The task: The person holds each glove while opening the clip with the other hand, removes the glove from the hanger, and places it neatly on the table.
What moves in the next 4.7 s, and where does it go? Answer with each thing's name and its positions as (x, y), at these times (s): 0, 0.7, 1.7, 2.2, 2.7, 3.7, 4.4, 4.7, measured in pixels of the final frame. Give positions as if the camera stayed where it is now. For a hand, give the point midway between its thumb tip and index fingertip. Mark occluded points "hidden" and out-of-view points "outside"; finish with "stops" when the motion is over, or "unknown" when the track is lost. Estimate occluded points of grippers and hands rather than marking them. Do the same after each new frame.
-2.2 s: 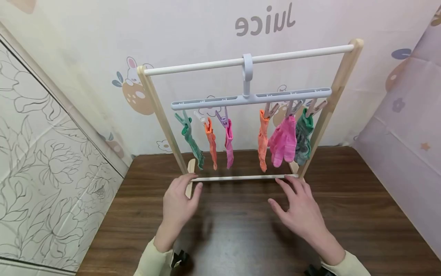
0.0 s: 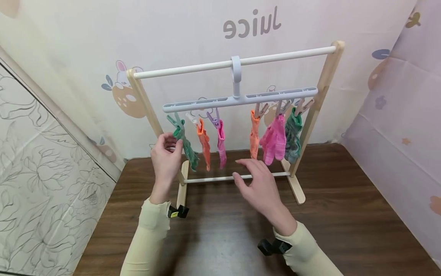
green knit glove: (187, 146) (188, 148) (190, 150) (193, 157) (194, 162) (197, 174) stops
left hand: (185, 138) (186, 141) (188, 141) (190, 141) (190, 143) (193, 149) stops
right hand: (242, 169) (216, 150) (199, 134) (195, 133) (188, 129) (184, 127) (184, 124) (182, 127)

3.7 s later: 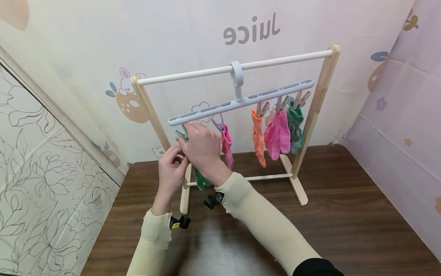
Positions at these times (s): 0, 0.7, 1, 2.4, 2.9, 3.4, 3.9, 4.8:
green knit glove: (200, 176) (198, 178) (197, 186) (187, 178) (188, 187) (184, 202) (187, 213) (184, 226)
pale blue clip hanger: (240, 103) (241, 103) (242, 103) (245, 101) (249, 100) (251, 101) stops
left hand: (196, 153) (196, 153) (197, 154) (192, 157) (190, 166) (184, 179) (186, 194) (182, 207)
right hand: (186, 130) (186, 128) (184, 131) (188, 129) (191, 127) stops

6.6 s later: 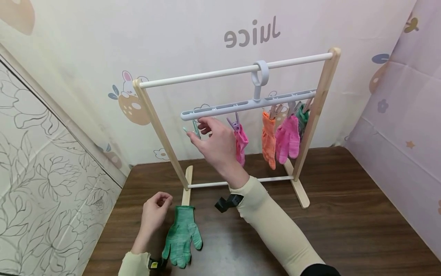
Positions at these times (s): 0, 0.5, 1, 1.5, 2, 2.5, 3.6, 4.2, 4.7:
orange knit glove: hidden hidden (218, 143) (218, 143) (218, 143) (210, 154) (212, 167) stops
left hand: (176, 200) (185, 193) (199, 184) (218, 176) (225, 162) (226, 158) (223, 163) (218, 164) (216, 166)
right hand: (199, 126) (208, 127) (218, 125) (219, 124) (217, 123) (217, 124) (216, 126) stops

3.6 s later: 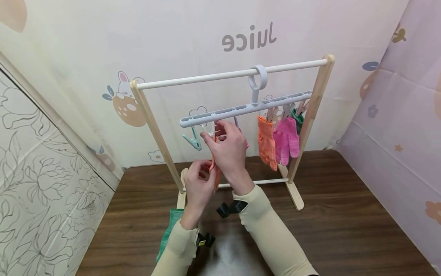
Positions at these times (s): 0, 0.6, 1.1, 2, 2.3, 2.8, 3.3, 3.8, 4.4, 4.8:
orange knit glove: (216, 169) (212, 169) (215, 170) (209, 176) (206, 178) (206, 195) (206, 214) (204, 225) (205, 228) (205, 230)
left hand: (220, 165) (215, 166) (214, 168) (209, 172) (205, 174) (207, 185) (205, 201) (203, 213) (202, 217) (201, 222)
right hand: (214, 128) (216, 129) (217, 129) (219, 128) (220, 129) (220, 132) stops

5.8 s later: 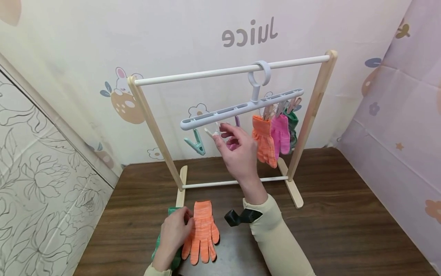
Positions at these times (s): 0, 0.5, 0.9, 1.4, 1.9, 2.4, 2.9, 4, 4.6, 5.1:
pink knit glove: (233, 143) (233, 143) (233, 143) (233, 143) (233, 143) (233, 143) (226, 157) (228, 156) (230, 158) (230, 168)
left hand: (197, 220) (198, 218) (201, 215) (209, 211) (215, 203) (229, 184) (242, 165) (243, 162) (241, 162) (238, 166)
right hand: (223, 131) (234, 132) (247, 127) (243, 125) (241, 124) (239, 124) (238, 124) (237, 123) stops

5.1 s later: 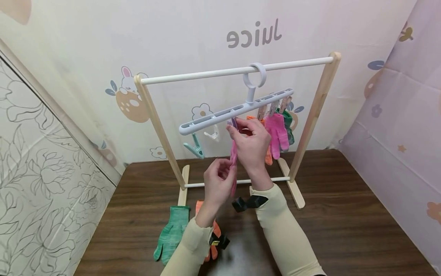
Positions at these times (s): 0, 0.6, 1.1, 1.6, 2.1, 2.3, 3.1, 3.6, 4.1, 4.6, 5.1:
pink knit glove: (234, 166) (229, 184) (231, 207) (228, 225) stops
left hand: (241, 166) (236, 178) (236, 194) (232, 210) (224, 214) (223, 215) (223, 218) (224, 218) (224, 217) (223, 216) (221, 214)
right hand: (237, 122) (235, 125) (235, 126) (235, 126) (236, 127) (235, 127) (236, 130) (236, 133) (243, 135) (260, 132) (275, 137)

